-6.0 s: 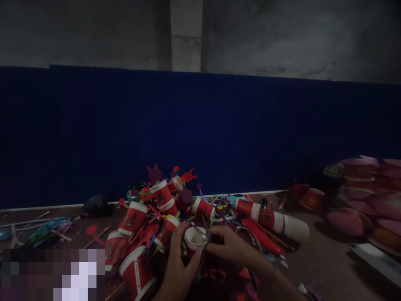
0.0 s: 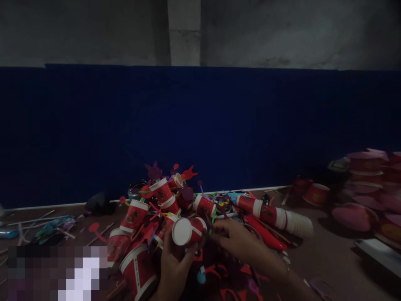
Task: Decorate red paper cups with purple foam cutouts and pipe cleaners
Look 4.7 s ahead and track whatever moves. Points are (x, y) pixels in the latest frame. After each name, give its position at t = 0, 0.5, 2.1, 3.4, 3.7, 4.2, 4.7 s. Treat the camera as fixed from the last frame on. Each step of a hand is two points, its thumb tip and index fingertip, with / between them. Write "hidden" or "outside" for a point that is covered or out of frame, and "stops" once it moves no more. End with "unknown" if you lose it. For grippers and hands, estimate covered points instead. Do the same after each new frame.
red paper cup: (190, 232) (188, 235) (200, 241) (191, 232) (190, 232) (189, 233) (190, 236)
left hand: (191, 241)/(175, 222) (191, 242)/(179, 224) (202, 257)/(190, 226) (190, 240)/(190, 242) stops
right hand: (212, 235)/(216, 244) (214, 244)/(218, 256) (209, 227)/(220, 236) (216, 243)/(225, 250) (216, 243)/(227, 252) stops

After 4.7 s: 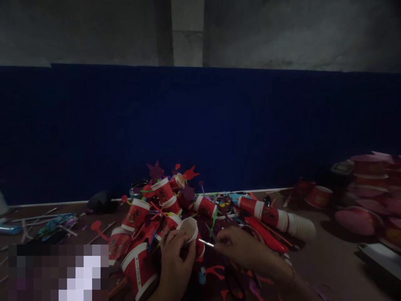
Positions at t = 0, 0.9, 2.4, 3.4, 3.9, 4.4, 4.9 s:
black-handled scissors: (222, 252) (220, 253) (219, 252) (220, 256) (214, 252) stops
right hand: (218, 246)/(228, 254) (218, 246)/(225, 258) (216, 245)/(216, 251) (210, 247)/(213, 261) (212, 245)/(213, 254) (210, 249)/(211, 257) (207, 244)/(211, 258)

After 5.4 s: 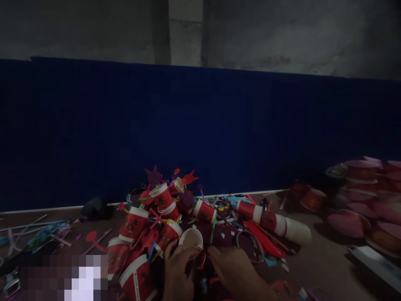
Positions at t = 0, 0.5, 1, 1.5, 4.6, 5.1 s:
red paper cup: (192, 246) (198, 242) (195, 243) (189, 240) (190, 240) (187, 235)
black-handled scissors: (214, 263) (223, 246) (220, 249) (219, 266) (232, 249) (237, 255)
left hand: (198, 258)/(201, 253) (184, 241)/(183, 238) (200, 255)/(178, 228) (191, 252)/(172, 228) (198, 255)/(169, 230) (195, 248)/(168, 228)
right hand: (214, 257)/(211, 261) (215, 248)/(215, 242) (210, 243)/(216, 249) (215, 268)/(221, 276) (229, 242)/(226, 243) unknown

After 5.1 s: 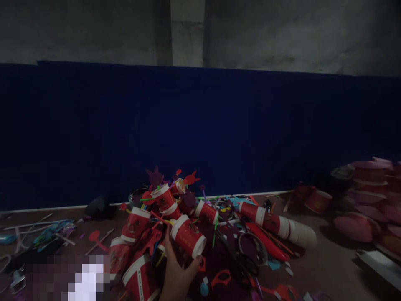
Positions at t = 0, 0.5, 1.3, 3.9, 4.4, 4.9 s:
red paper cup: (188, 236) (192, 234) (198, 246) (201, 275) (202, 274) (205, 278)
long wooden stick: hidden hidden (235, 212) (252, 204) (229, 241) (224, 243)
left hand: (196, 249)/(169, 229) (199, 250)/(172, 222) (184, 242)/(186, 235) (183, 258)/(190, 253) (191, 242)/(195, 248) (192, 243)/(198, 245)

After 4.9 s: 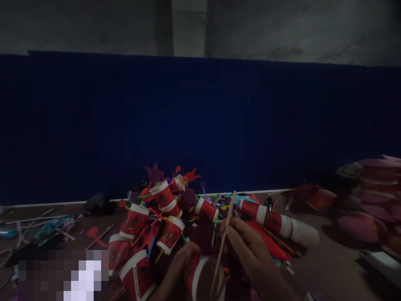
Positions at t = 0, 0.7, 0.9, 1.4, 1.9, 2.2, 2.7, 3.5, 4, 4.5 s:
red paper cup: (204, 277) (186, 239) (182, 231) (202, 244) (205, 256) (205, 259) (205, 260) (213, 266) (183, 241) (169, 231)
long wooden stick: (223, 243) (214, 260) (244, 239) (272, 233) (297, 255) (262, 249) (250, 247) (226, 240) (201, 258) (240, 226)
right hand: (224, 228)/(220, 239) (234, 275)/(237, 288) (259, 255)/(265, 270) (268, 234)/(256, 232) (279, 250)/(264, 235) (255, 248)/(238, 262) (242, 249)/(225, 250) (221, 246)/(220, 260) (212, 281)/(202, 276) (265, 235)/(258, 238)

